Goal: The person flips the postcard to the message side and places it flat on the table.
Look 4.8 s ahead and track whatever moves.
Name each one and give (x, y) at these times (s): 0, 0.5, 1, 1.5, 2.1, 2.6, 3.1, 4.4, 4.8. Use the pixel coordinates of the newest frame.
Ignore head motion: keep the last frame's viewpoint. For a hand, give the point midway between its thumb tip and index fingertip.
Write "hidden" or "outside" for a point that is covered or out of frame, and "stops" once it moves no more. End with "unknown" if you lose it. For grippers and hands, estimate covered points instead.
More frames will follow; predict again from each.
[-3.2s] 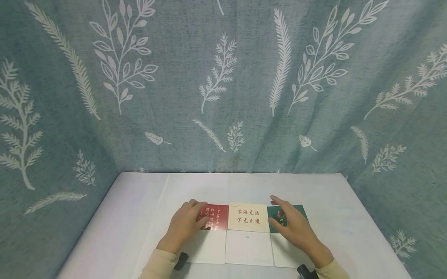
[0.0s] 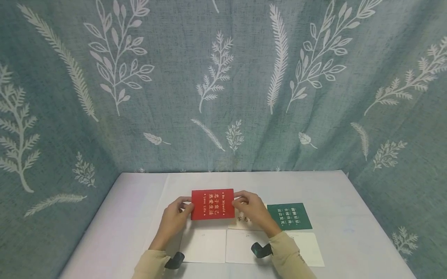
red postcard with white back: (213, 204) (223, 203) (236, 207) (245, 213) (247, 216) (248, 216) (248, 216) (247, 212) (245, 213)
left hand: (187, 202) (197, 201) (210, 204) (218, 208) (221, 212) (222, 211) (222, 211) stops
right hand: (227, 198) (238, 199) (250, 202) (259, 208) (262, 211) (262, 211) (262, 212) (260, 213) (259, 214)

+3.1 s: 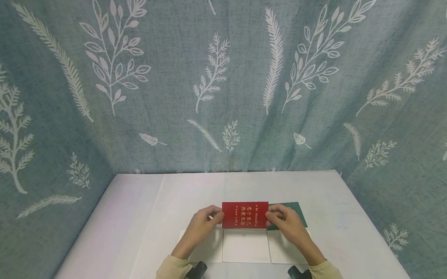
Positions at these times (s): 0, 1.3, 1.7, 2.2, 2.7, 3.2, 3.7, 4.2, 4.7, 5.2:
red postcard with white back: (245, 215) (243, 211) (241, 213) (230, 207) (208, 202) (202, 212) stops
left hand: (219, 211) (217, 210) (215, 211) (205, 204) (185, 201) (182, 210) (183, 214) (184, 215) (184, 211) (192, 209)
right hand: (259, 211) (257, 212) (256, 214) (244, 206) (222, 203) (216, 212) (217, 215) (217, 215) (220, 210) (237, 205)

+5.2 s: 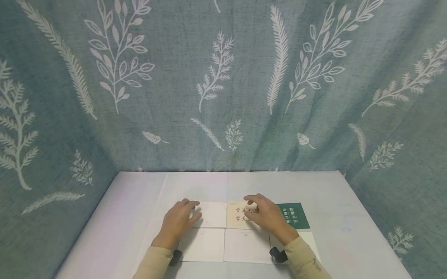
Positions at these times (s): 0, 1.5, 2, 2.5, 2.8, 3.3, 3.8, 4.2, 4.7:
cream postcard with calligraphy: (246, 215) (246, 215) (247, 214) (249, 208) (249, 204) (252, 202) (246, 209) (245, 217) (246, 221)
left hand: (194, 208) (225, 209) (225, 210) (225, 198) (224, 191) (224, 193) (219, 201) (218, 209) (219, 212)
right hand: (239, 204) (255, 211) (257, 204) (260, 202) (261, 202) (265, 196) (261, 206) (259, 214) (260, 218)

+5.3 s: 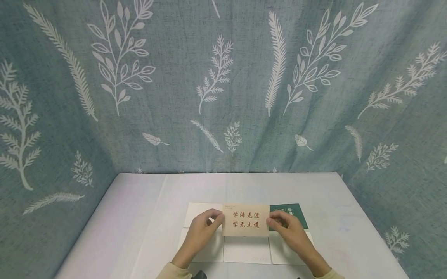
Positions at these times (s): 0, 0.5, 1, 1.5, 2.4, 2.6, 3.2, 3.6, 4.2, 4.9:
cream postcard with calligraphy: (246, 220) (246, 219) (246, 219) (246, 218) (245, 220) (245, 220) (247, 216) (248, 210) (246, 207) (246, 211)
right hand: (260, 217) (260, 219) (260, 216) (261, 215) (259, 217) (259, 217) (261, 214) (262, 207) (259, 205) (257, 210)

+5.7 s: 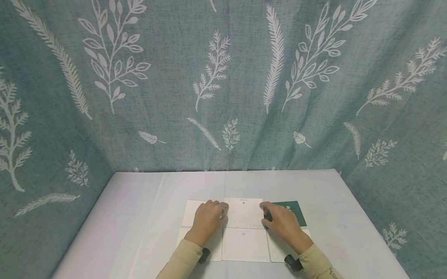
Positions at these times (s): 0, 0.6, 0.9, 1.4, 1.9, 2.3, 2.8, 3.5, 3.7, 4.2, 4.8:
left hand: (220, 210) (220, 211) (222, 209) (226, 201) (227, 203) (228, 208) (228, 212) (236, 196) (242, 195) (253, 203) (251, 205)
right hand: (256, 212) (256, 213) (258, 210) (274, 203) (287, 206) (288, 210) (294, 209) (302, 206) (302, 206) (303, 204) (290, 204)

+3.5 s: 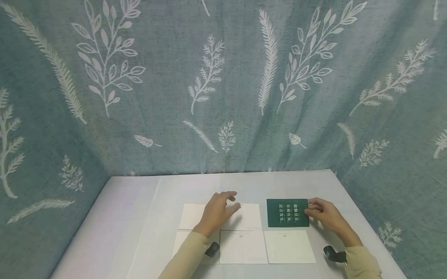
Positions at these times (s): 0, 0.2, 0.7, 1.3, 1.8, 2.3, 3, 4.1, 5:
green postcard with white back: (288, 213) (288, 214) (288, 210) (274, 210) (262, 211) (251, 209) (237, 221) stops
left hand: (232, 198) (239, 197) (249, 205) (247, 207) (235, 206) (225, 204) (211, 216) stops
right hand: (298, 206) (299, 207) (299, 205) (287, 205) (275, 205) (266, 207) (252, 218) (253, 220) (255, 216)

